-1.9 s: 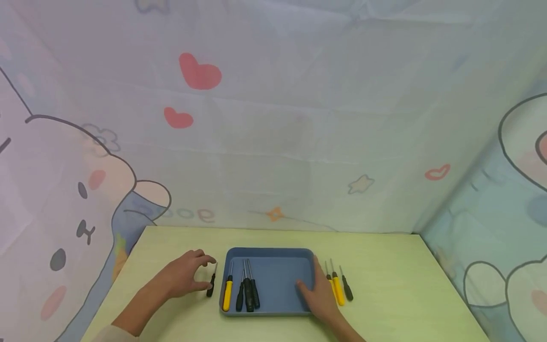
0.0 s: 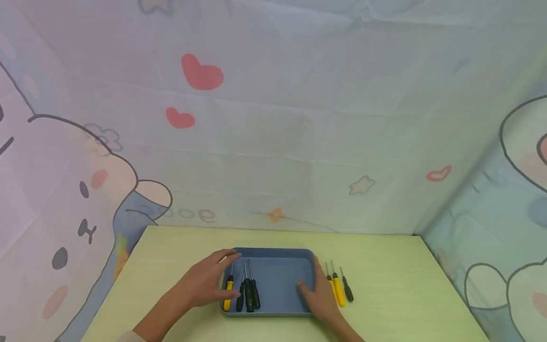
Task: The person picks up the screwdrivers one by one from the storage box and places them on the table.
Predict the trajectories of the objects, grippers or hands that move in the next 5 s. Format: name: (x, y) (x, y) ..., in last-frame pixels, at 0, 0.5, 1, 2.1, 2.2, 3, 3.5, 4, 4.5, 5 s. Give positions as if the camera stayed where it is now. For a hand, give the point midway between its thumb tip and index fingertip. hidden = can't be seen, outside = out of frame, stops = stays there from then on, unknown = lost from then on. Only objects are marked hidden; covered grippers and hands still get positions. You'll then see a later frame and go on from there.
slim black-handled screwdriver: (254, 287) (254, 287) (254, 287) (256, 288) (256, 288) (257, 288) (256, 288) (259, 285) (261, 280) (252, 269)
left hand: (241, 267) (251, 270) (257, 276) (260, 286) (260, 286) (260, 284) (259, 286) (262, 286) (265, 281) (256, 271)

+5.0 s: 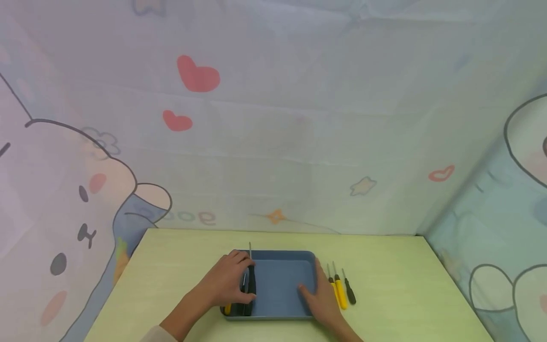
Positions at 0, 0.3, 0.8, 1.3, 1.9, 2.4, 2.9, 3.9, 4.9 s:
slim black-handled screwdriver: (252, 272) (251, 271) (247, 268) (244, 266) (238, 263) (234, 263) (230, 262) (217, 262) (206, 263)
left hand: (256, 273) (255, 274) (251, 271) (247, 269) (241, 267) (238, 267) (234, 267) (222, 266) (210, 268)

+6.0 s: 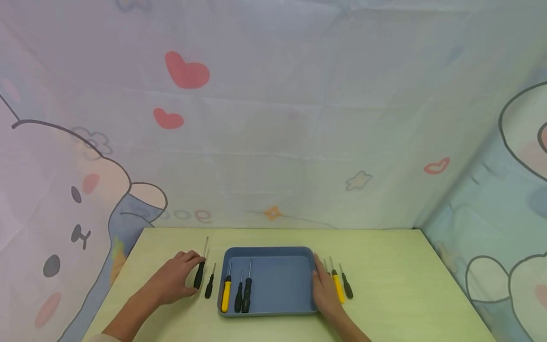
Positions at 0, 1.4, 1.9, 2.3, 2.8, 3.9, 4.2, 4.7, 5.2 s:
left hand: (205, 269) (208, 275) (209, 275) (209, 276) (210, 276) (208, 274) (210, 272) (217, 266) (224, 262)

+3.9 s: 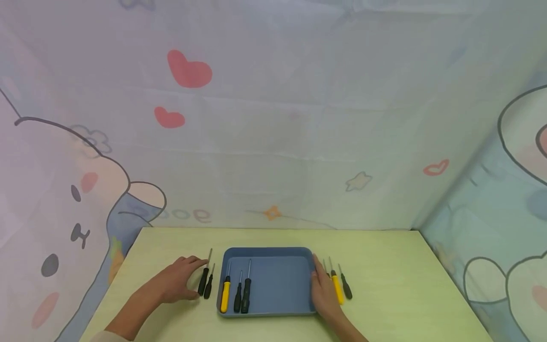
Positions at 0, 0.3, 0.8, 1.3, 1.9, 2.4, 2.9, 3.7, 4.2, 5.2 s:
left hand: (208, 274) (210, 272) (217, 266) (223, 262) (229, 264) (233, 262) (236, 263) (241, 270) (245, 274) (248, 276)

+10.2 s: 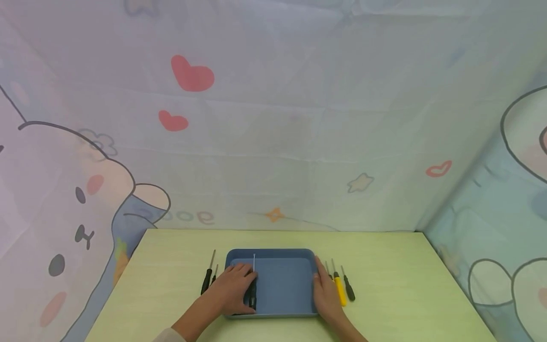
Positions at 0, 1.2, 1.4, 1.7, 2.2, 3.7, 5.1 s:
thick black-handled screwdriver: (254, 283) (250, 270) (249, 269) (247, 267) (243, 266) (226, 263) (210, 262)
left hand: (257, 286) (253, 274) (251, 273) (249, 271) (246, 271) (230, 267) (215, 265)

